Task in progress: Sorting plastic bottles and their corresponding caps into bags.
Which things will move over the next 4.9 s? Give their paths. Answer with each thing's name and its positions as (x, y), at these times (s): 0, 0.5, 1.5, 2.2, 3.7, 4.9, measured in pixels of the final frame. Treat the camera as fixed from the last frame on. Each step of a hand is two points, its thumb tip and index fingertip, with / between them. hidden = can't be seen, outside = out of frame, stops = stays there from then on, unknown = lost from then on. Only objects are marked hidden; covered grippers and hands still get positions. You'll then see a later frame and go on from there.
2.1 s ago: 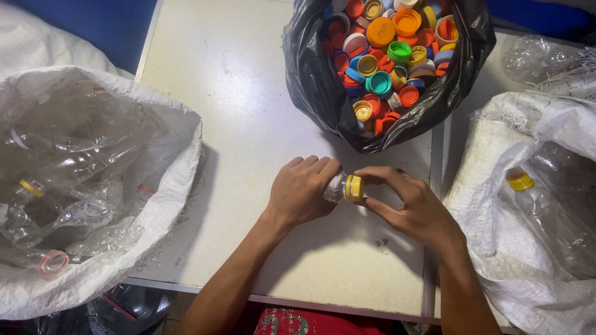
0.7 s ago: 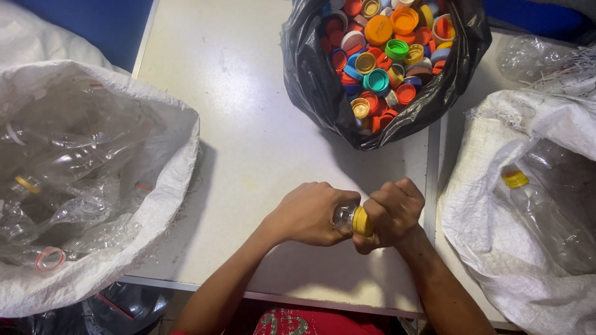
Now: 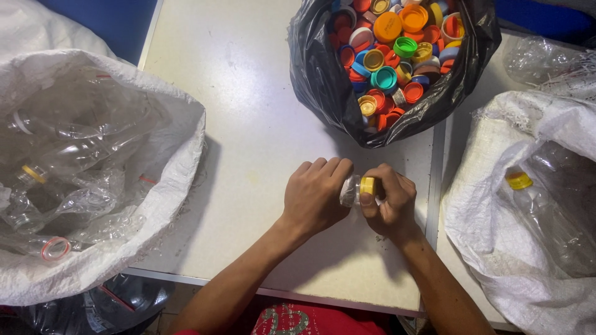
clear plastic bottle with yellow neck ring: (346, 191) (436, 182) hidden hidden (563, 185) (563, 185)
yellow bottle cap: (368, 190) (493, 201) hidden hidden (576, 212) (576, 212)
small clear bottle with white neck ring: (65, 126) (65, 126) (65, 126) (65, 126) (333, 208) (327, 192)
left hand: (345, 191)/(345, 174) (352, 190)/(344, 152) (358, 188)/(353, 169) (343, 164)/(338, 145) (350, 198)/(358, 192) (309, 150)/(324, 174)
right hand: (363, 193)/(369, 187) (490, 206)/(495, 175) unknown

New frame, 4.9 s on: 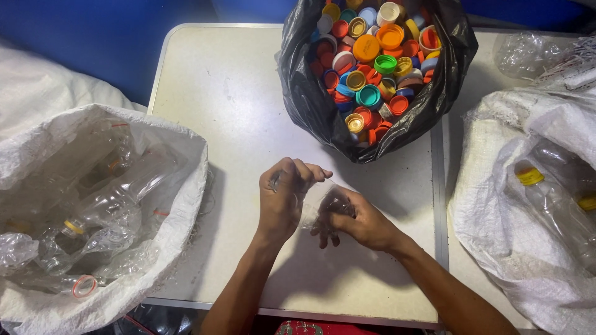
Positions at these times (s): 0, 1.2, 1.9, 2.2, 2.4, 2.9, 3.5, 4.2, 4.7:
small clear bottle with white neck ring: (305, 203) (304, 195) (312, 194) (315, 198) (314, 196) (319, 202) (319, 203) (302, 186) (306, 189)
white bottle cap with blue top: hidden hidden hidden (324, 58) (324, 136) (330, 192) (326, 195) (335, 186) (343, 198)
left hand: (287, 166)/(306, 187) (300, 170)/(307, 170) (303, 187)/(321, 167) (305, 194)/(327, 174) (306, 193)/(328, 174) (326, 209)/(337, 196) (331, 211)/(330, 181) (333, 192)/(327, 150) (331, 203)/(338, 171)
right hand: (327, 218)/(322, 214) (353, 166)/(358, 147) (318, 31)/(317, 3) (324, 59)/(335, 47) (329, 149)/(343, 124) (346, 207)/(334, 188) (345, 217)/(319, 184) (332, 203)/(341, 174) (337, 210)/(347, 189)

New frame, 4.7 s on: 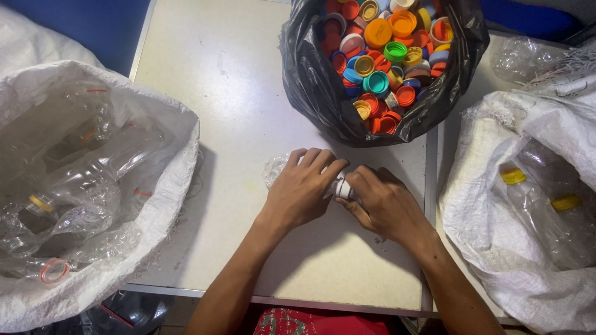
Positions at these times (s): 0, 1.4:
small clear bottle with white neck ring: (302, 178) (319, 183)
white bottle cap with blue top: (346, 189) (360, 189)
left hand: (330, 193)/(340, 161) (345, 197)/(353, 165)
right hand: (339, 201)/(350, 180) (353, 197)/(356, 195)

